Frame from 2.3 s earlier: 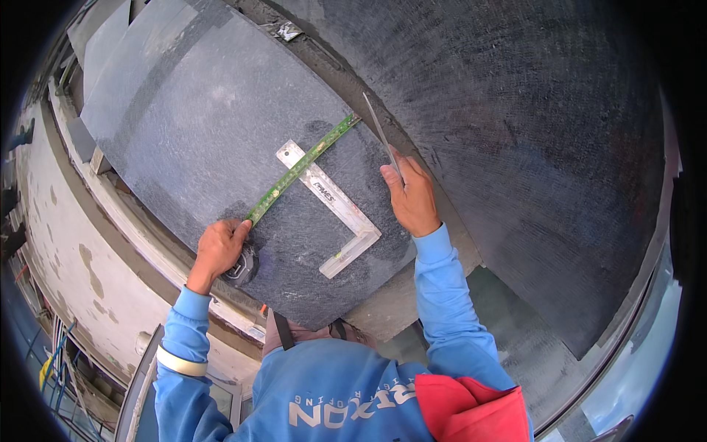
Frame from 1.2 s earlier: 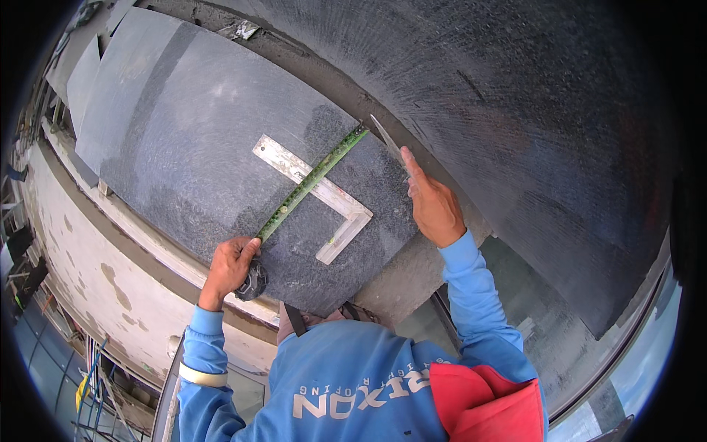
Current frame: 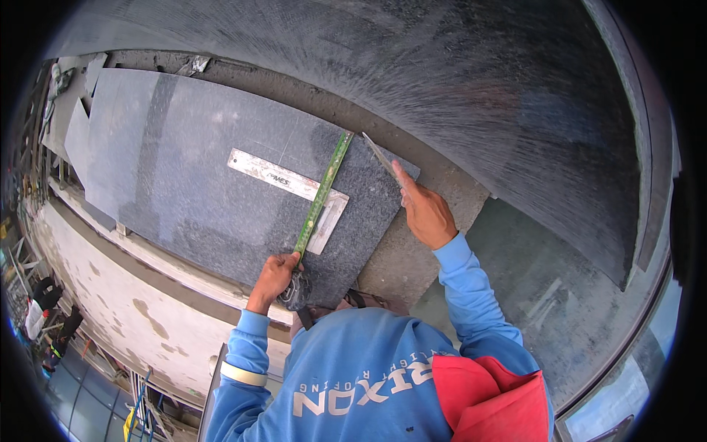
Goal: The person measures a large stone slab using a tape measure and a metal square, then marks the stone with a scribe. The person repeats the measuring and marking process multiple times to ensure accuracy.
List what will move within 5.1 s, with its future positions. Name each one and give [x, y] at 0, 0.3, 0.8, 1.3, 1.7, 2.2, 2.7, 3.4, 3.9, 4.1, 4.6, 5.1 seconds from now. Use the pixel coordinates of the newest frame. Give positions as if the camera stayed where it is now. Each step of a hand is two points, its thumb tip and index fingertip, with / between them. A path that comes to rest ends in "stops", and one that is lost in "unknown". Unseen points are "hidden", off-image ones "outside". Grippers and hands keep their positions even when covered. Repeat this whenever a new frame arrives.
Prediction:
tape measure with green blade: [294, 291] [290, 288] [291, 288] [290, 286] [284, 284] [273, 281] [237, 243] [228, 229] stops
L-shaped metal square: [298, 186] [298, 186] [298, 186] [298, 186] [298, 186] [298, 186] [299, 183] [304, 158] [304, 156] [305, 156] [305, 153] [299, 150]
knife-like metal scribe: [388, 166] [391, 161] [389, 163] [389, 164] [385, 167] [362, 181] [337, 179] [346, 148] stops
left hand: [296, 254]/[299, 272] [294, 253]/[297, 271] [294, 252]/[295, 270] [292, 252]/[294, 270] [285, 248]/[290, 266] [269, 249]/[278, 261] [217, 213]/[196, 201] [292, 156]/[251, 131] [301, 161]/[247, 127] stops
right hand: [404, 196]/[397, 162] [410, 193]/[401, 157] [405, 194]/[399, 159] [407, 196]/[400, 162] [401, 200]/[396, 166] [360, 217]/[371, 177] [324, 212]/[348, 189] [332, 176]/[351, 175] [335, 172]/[352, 175] [334, 171]/[352, 175] [336, 167]/[352, 172] [335, 174]/[350, 170]

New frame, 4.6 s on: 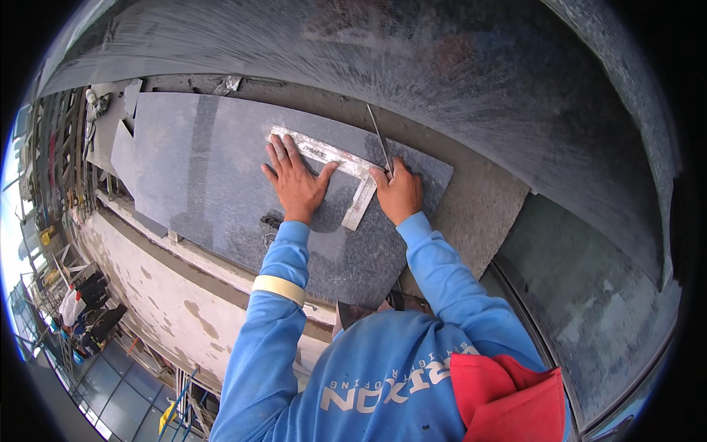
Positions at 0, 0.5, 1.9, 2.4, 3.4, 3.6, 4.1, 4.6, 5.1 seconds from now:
knife-like metal scribe: [383, 146] [384, 149] [386, 152] [368, 183] [385, 184] stops
long aluminum straightedge: hidden hidden hidden hidden [298, 149] [332, 141] [328, 103] [341, 111] [339, 111]
left hand: [338, 164]/[284, 137] [337, 162]/[285, 137] [333, 159]/[288, 138] [324, 152]/[288, 135] [142, 140]/[176, 110] [247, 122]/[270, 118] [297, 105]/[285, 87] [284, 112]/[275, 84] [285, 111]/[274, 85]
right hand: [372, 171]/[389, 175] [371, 177]/[386, 173] [386, 178]/[397, 155] [379, 206]/[383, 175] [448, 246]/[486, 197] [452, 197]/[464, 163] [432, 158]/[446, 135] [427, 157]/[441, 134] [453, 170]/[466, 148]

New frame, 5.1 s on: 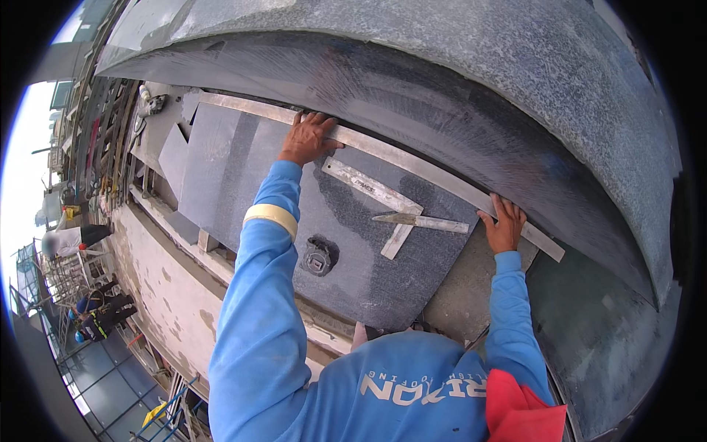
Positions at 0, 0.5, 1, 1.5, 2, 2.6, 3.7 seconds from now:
knife-like metal scribe: [421, 221] [421, 221] [421, 221] [421, 221] [421, 221] [428, 205] [424, 201]
long aluminum straightedge: [387, 152] [383, 150] [373, 170] [538, 54] [621, 125] stops
left hand: [340, 146]/[333, 121] [342, 146]/[335, 121] [325, 168]/[313, 136] [216, 11]/outside [235, 141]/[216, 120] [410, 244]/[394, 225] [378, 202]/[344, 179]
right hand: [481, 214]/[493, 195] [482, 214]/[494, 196] [494, 242]/[513, 222] [635, 289]/[667, 260] [543, 283]/[570, 268] [431, 225]/[438, 202] [416, 214]/[424, 205]

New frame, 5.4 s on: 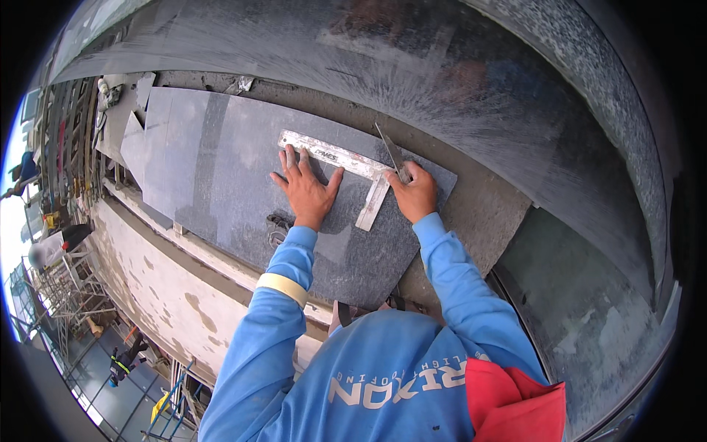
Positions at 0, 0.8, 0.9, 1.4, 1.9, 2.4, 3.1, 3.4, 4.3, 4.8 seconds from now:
knife-like metal scribe: [395, 157] [395, 155] [395, 154] [395, 155] [395, 154] [395, 153] [375, 147] [342, 142] [324, 136] [315, 131]
right hand: [387, 172]/[398, 174] [387, 170]/[397, 169] [388, 170]/[397, 169] [388, 169]/[397, 169] [389, 169]/[397, 169] [409, 177]/[400, 148] [405, 171]/[375, 143] [374, 161]/[346, 137] [358, 154]/[332, 132] [352, 150]/[326, 130]

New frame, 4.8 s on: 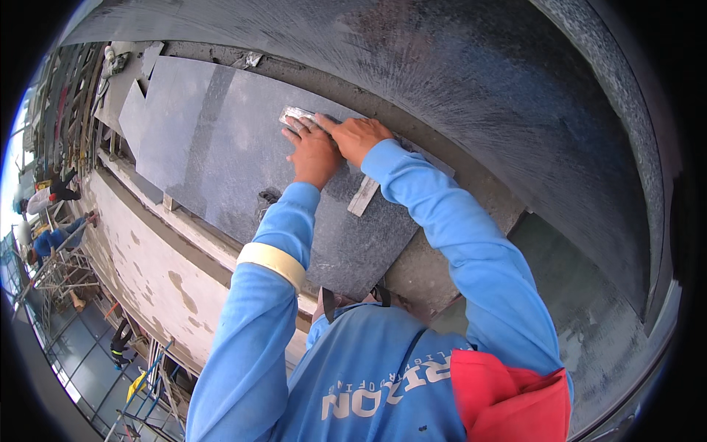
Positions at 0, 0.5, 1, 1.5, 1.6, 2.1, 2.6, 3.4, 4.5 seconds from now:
L-shaped metal square: [337, 144] [348, 142] [349, 142] [350, 142] [350, 142] [349, 142] [348, 141] [342, 144] [352, 213]
knife-like metal scribe: [316, 116] [381, 151] [400, 159] [399, 158] [385, 151] [395, 158] [365, 141] [321, 120] [444, 243]
right hand: [350, 138]/[326, 117] [415, 173]/[382, 149] [433, 182]/[399, 158] [428, 182]/[396, 157] [424, 177]/[390, 152] [429, 181]/[394, 155] [400, 164]/[369, 140] [355, 138]/[326, 120] [448, 270]/[448, 243]

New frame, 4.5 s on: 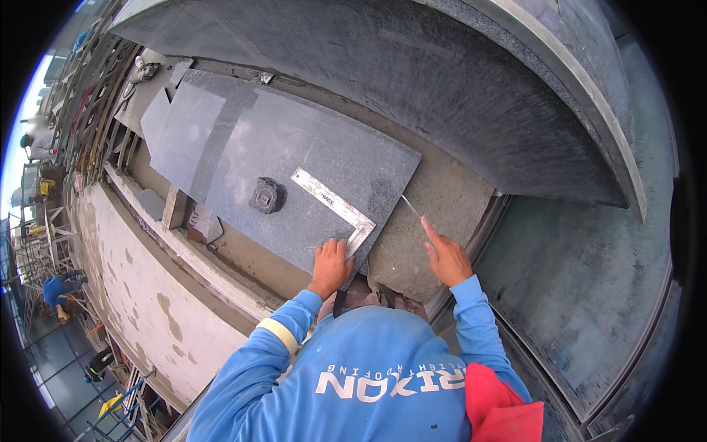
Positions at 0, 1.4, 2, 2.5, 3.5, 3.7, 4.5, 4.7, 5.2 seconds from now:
tape measure with green blade: [265, 196] [332, 234] [346, 241] [283, 244] [273, 225] [273, 223] [274, 224] [274, 224] hidden
knife-like metal scribe: [421, 219] [386, 198] [364, 187] [327, 93] [340, 128] [342, 144] [335, 149] stops
left hand: [350, 258]/[344, 241] [331, 240]/[337, 222] [350, 248]/[351, 232] [286, 219]/[289, 226] [275, 196]/[273, 204] stops
right hand: [428, 248]/[424, 217] [381, 222]/[390, 190] [357, 218]/[360, 205] [325, 109]/[336, 101] [349, 144]/[343, 126] [356, 160]/[344, 141] [361, 167]/[339, 149] stops

